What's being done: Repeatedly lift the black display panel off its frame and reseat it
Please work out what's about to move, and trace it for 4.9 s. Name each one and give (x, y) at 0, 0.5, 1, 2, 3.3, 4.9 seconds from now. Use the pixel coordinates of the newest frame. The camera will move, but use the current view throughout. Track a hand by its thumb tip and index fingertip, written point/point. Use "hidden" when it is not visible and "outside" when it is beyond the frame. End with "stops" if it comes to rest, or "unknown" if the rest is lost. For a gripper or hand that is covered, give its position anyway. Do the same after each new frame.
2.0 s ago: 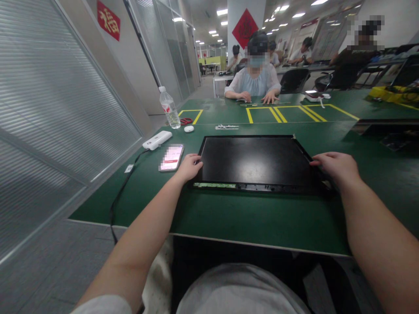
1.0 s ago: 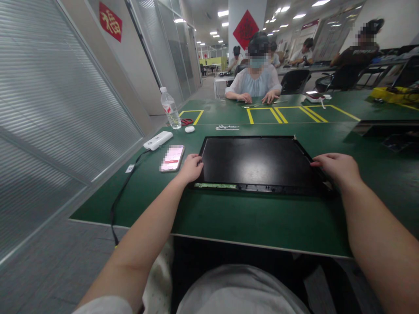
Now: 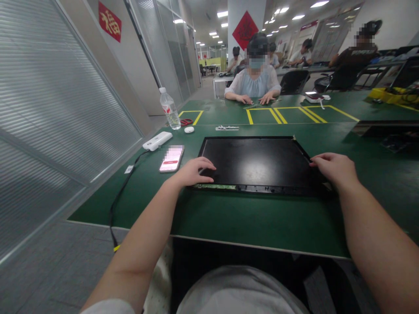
left hand: (213, 181)/(216, 171) (207, 183)/(210, 175) (208, 184)/(209, 174) (208, 184)/(210, 174) (209, 183)/(207, 176) (198, 165)/(201, 166)

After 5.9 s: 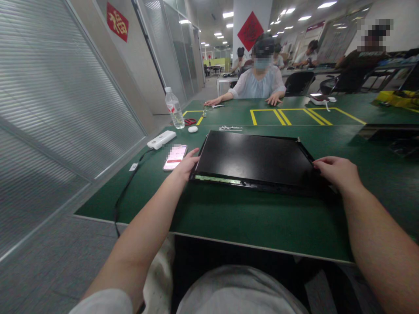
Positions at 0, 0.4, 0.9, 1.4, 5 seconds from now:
black display panel: (256, 157) (255, 156) (255, 157) (255, 154) (349, 151)
left hand: (207, 158)/(198, 149) (210, 155)/(206, 149) (209, 158)/(208, 149) (205, 150)/(211, 143) (200, 165)/(203, 162)
right hand: (316, 164)/(314, 166) (316, 164)/(314, 166) (316, 164)/(314, 166) (316, 164)/(314, 165) (360, 167)/(375, 169)

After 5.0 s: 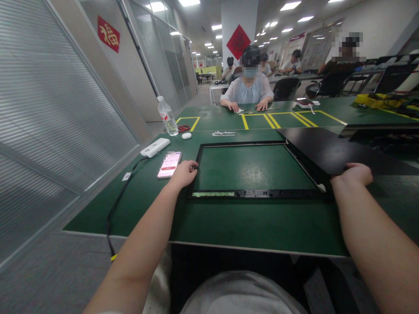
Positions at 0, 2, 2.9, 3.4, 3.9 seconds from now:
black display panel: (334, 150) (323, 145) (257, 150) (237, 152) (243, 155)
left hand: (195, 171)/(198, 167) (197, 172)/(197, 169) (186, 153)/(190, 151) (176, 150)/(177, 148) (194, 159)/(195, 156)
right hand: (345, 165)/(358, 166) (346, 152)/(350, 149) (320, 151)/(319, 147) (303, 159)/(298, 154) (308, 158)/(305, 157)

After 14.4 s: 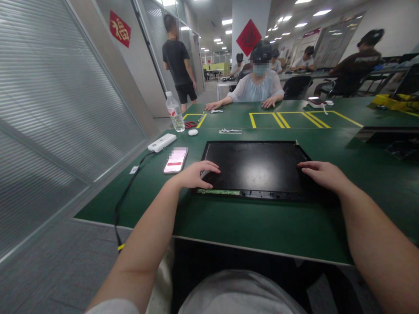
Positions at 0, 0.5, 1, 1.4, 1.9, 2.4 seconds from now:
left hand: (211, 188)/(220, 175) (214, 177)/(217, 169) (203, 169)/(207, 158) (200, 169)/(207, 155) (202, 162)/(201, 150) (207, 153)/(203, 150)
right hand: (302, 170)/(297, 167) (309, 165)/(305, 163) (310, 168)/(308, 166) (308, 168)/(307, 167) stops

